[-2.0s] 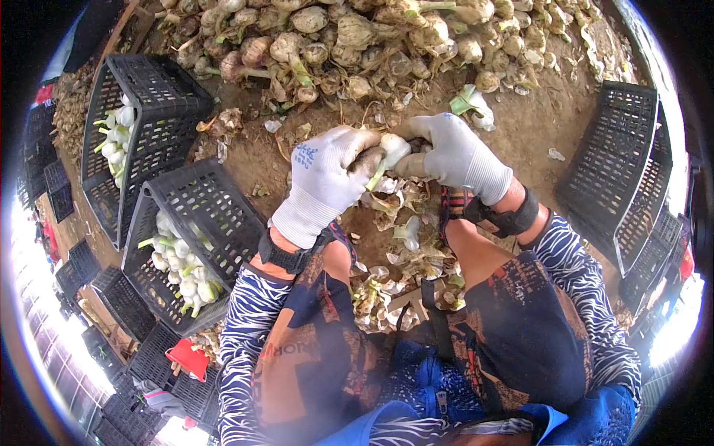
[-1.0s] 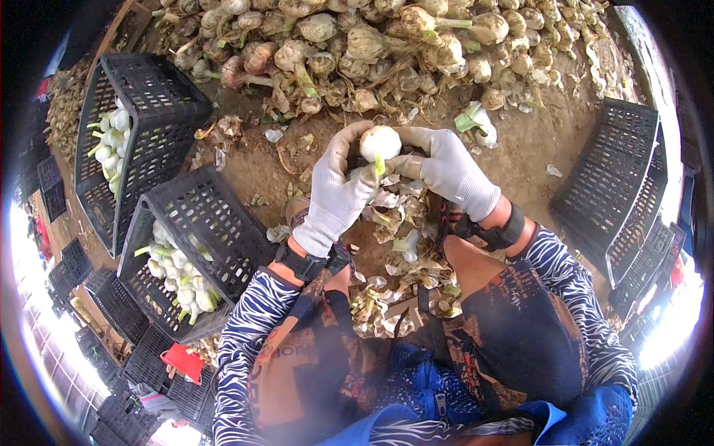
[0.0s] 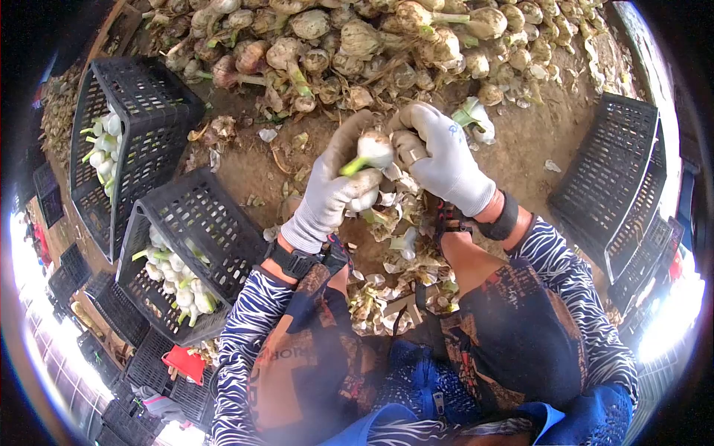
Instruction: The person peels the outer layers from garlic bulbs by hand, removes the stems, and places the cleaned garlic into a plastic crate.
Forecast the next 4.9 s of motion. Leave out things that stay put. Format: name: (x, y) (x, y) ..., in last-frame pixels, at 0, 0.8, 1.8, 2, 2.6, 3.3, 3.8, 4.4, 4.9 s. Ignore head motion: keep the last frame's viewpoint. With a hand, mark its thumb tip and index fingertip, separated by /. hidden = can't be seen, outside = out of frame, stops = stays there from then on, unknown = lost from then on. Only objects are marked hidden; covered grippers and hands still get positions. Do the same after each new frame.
small white garlic bulb with green stem: (375, 151) (358, 161) (367, 171) (357, 165) (361, 229) (225, 201) (115, 177) hidden hidden
small peeled white garlic bulb: (363, 197) (348, 205) hidden hidden (386, 273) hidden hidden hidden hidden
large garlic bulb with long green stem: (283, 54) (283, 54) (283, 54) (283, 54) (283, 54) (283, 54) (283, 54) (283, 54) (326, 117)
left hand: (375, 172)/(374, 131) (347, 165)/(356, 143) (364, 186)/(338, 138) (366, 179)/(345, 136) (375, 240)/(387, 224) (389, 275)/(400, 259) (98, 165)/(108, 156) (268, 43)/(219, 32) (323, 145)/(287, 120)
right hand: (399, 139)/(398, 129) (384, 166)/(376, 142) (373, 155)/(376, 150) (374, 156)/(372, 145) (418, 187)/(412, 162) (427, 184)/(422, 165) stops

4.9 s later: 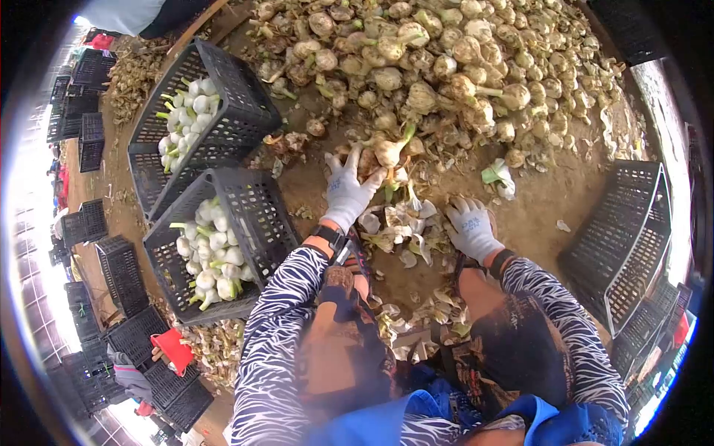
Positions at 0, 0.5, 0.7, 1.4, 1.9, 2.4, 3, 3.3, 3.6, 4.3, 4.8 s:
large garlic bulb with long green stem: (387, 153) (431, 183) (444, 199) (453, 184) (448, 187) (454, 195) (449, 178) (443, 182) (442, 182) (441, 181) (464, 220)
left hand: (380, 174)/(355, 148) (409, 174)/(392, 144) (439, 192)/(436, 172) (466, 198)/(447, 167) (462, 191)/(437, 167) (481, 222)/(446, 157) (429, 165)/(438, 159) (411, 162)/(437, 169) (413, 164)/(436, 170) (428, 179)/(431, 166) (454, 218)/(455, 201)
right hand: (451, 227)/(448, 209) (420, 285)/(414, 268) (434, 250)/(441, 237) (479, 170)/(468, 173) (471, 185)/(451, 168) (468, 181)/(465, 172) (459, 205)/(449, 195) (487, 169)/(488, 148) (455, 196)/(458, 177) (454, 195)/(456, 187) (469, 172)/(469, 166)

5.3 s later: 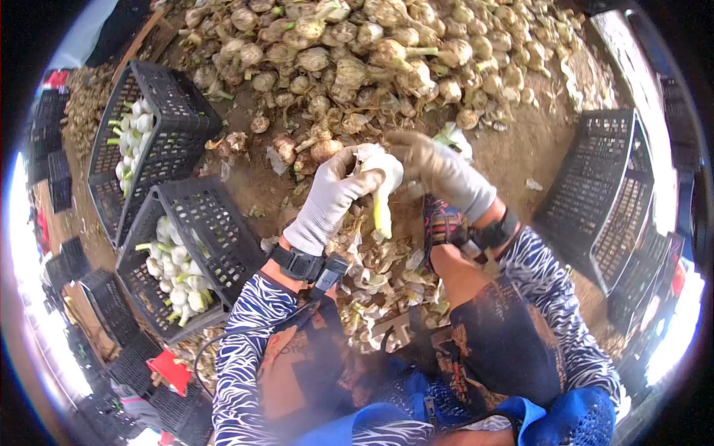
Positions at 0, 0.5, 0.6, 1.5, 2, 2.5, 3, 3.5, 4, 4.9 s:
large garlic bulb with long green stem: (382, 172) (395, 162) (400, 158) (371, 183) (352, 166) (344, 174) (374, 161) (360, 146) (358, 152) (186, 186)
left hand: (378, 179)/(376, 161) (338, 155)/(340, 149) (338, 165)/(331, 155) (366, 166)/(379, 129) (335, 140)/(349, 137) (345, 159)/(361, 159) (352, 146)/(379, 146) (359, 150)/(346, 129) (334, 151)/(351, 146) (166, 189)/(170, 176)
right hand: (411, 149)/(389, 144) (407, 174)/(398, 145) (422, 167)/(396, 142) (396, 148)/(365, 167) (377, 138)/(361, 165) (347, 138)/(354, 131) (395, 121)/(383, 141) (382, 161)/(380, 151) (414, 143)/(411, 137) (395, 175)/(393, 164)

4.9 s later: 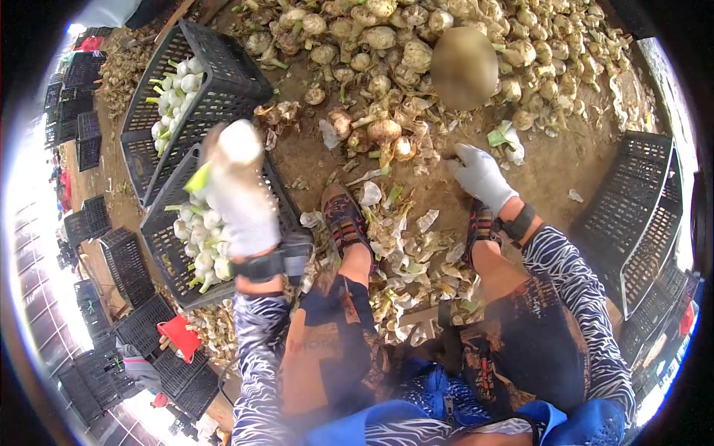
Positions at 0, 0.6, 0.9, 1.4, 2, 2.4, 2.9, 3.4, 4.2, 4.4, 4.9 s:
pinkish garlic bulb with long stem: (339, 122) (341, 120) (356, 124) (423, 147) (425, 128) (422, 164) (404, 153) (309, 137) (302, 135) (192, 183) (388, 141)
left hand: (216, 143)/(222, 131) (348, 136)/(340, 106) (376, 138)/(344, 105) (443, 163)/(418, 119) (396, 108)/(413, 111) (407, 150)/(424, 144) (388, 120)/(408, 128) (292, 120)/(313, 111) (275, 121)/(296, 112) (169, 183)/(186, 168) (365, 120)/(399, 126)
right hand: (453, 164)/(451, 153) (456, 174)/(457, 169) (442, 142)/(436, 137) (447, 130)/(435, 133) (451, 134)/(444, 126) (446, 151)/(436, 154) (470, 133)/(458, 130) (502, 177)/(498, 162) (448, 284)/(437, 257) (423, 219)/(420, 187) (416, 159)/(414, 148)

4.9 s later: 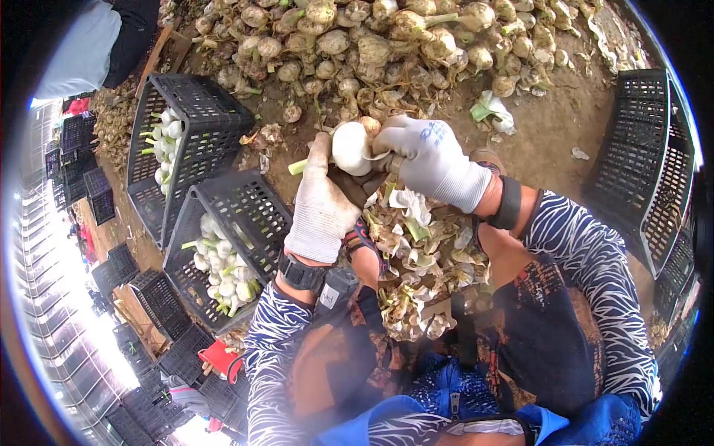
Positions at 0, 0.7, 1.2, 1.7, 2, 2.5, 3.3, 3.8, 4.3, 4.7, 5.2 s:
pinkish garlic bulb with long stem: (353, 147) (251, 206) (200, 242) stops
large pinkish garlic bulb: (369, 126) (365, 128) (360, 142) (379, 144) (382, 142) (386, 145) (398, 142) (391, 138) (369, 150) (383, 154) (371, 153)
left hand: (322, 134)/(358, 129) (179, 237)/(163, 225) (393, 156)/(353, 117) (419, 159)/(364, 115) (424, 163)/(365, 111) (426, 165)/(369, 110) (438, 157)/(389, 100) (427, 157)/(379, 100) (338, 128)/(383, 127) (355, 133)/(381, 126) (340, 142)/(370, 124)
right hand: (380, 159)/(376, 149) (384, 167)/(362, 158) (367, 103)/(361, 107) (397, 124)/(383, 123) (409, 131)/(401, 130) (402, 108)/(396, 119) (423, 120)/(410, 113) (423, 133)/(415, 131) (420, 132)/(408, 124) (411, 141)/(391, 127) (397, 142)/(389, 110)

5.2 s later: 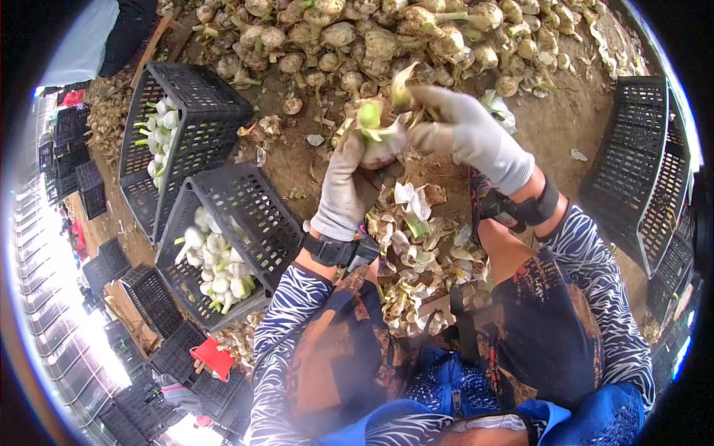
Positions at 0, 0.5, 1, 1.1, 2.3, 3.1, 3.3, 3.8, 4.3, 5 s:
large pinkish garlic bulb: (377, 146) (381, 164) (382, 143) (386, 146) (387, 150) (339, 178) (306, 183) (271, 185) (205, 281) hidden
small brownish garlic bulb: hidden hidden hidden hidden (377, 183) (377, 183) (377, 183) (377, 183) (377, 183) (402, 156)
left hand: (351, 132)/(379, 116) (365, 159)/(391, 136) (393, 155)/(374, 123) (391, 158)/(377, 125) (373, 138)/(375, 122) (316, 159)/(324, 116) (273, 167)/(288, 118) (239, 179)/(230, 155) (359, 189)/(342, 172) (420, 172)/(398, 117)
right hand: (411, 135)/(400, 102) (410, 137)/(400, 130) (408, 148)/(402, 148) (413, 149)/(406, 150) (432, 113)/(436, 108) (398, 167)/(393, 151) (445, 224)/(441, 209) (370, 233)/(350, 228) (409, 218)/(415, 210) (403, 131)/(400, 129)

